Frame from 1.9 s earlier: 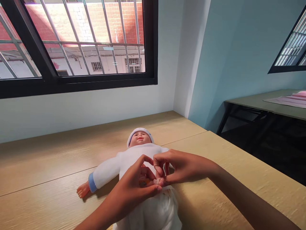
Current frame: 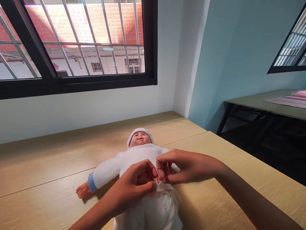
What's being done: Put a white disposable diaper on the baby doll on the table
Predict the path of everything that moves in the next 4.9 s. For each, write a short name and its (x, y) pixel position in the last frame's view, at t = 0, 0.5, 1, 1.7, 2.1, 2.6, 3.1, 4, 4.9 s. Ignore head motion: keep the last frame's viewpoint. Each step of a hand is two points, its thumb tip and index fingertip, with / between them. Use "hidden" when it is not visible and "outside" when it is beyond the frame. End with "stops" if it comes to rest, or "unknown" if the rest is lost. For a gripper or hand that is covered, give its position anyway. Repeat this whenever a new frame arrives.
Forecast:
left hand: (163, 184)/(157, 180) (162, 186)/(160, 186) (161, 186)/(158, 187) (158, 187)/(161, 183) (160, 184)/(160, 182) (162, 181)/(157, 178) (162, 186)/(156, 179) (161, 185)/(156, 182) (162, 188)/(159, 182)
right hand: (168, 183)/(166, 182) (168, 184)/(167, 182) (165, 184)/(163, 182) (162, 185)/(164, 181) (165, 184)/(163, 182) (159, 187)/(162, 180) (160, 188)/(162, 182) (161, 196)/(164, 184) (164, 191)/(165, 185)

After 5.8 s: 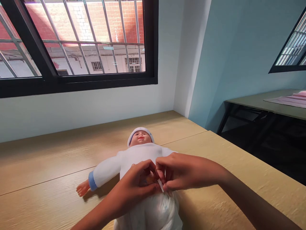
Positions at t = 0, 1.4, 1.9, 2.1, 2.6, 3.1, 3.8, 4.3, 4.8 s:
right hand: (168, 192)/(166, 182) (168, 187)/(165, 188) (167, 189)/(164, 191) (165, 187)/(165, 188) (166, 192)/(165, 192) (165, 199)/(166, 192) (164, 201)/(166, 192) (164, 193)/(166, 194) (165, 199)/(166, 192)

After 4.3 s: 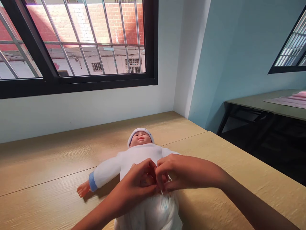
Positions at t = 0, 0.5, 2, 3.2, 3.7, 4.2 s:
right hand: (164, 193)/(166, 195) (165, 199)/(166, 192) (167, 198)/(165, 186) (166, 190)/(165, 186) (165, 185)/(164, 186) (162, 188)/(164, 185)

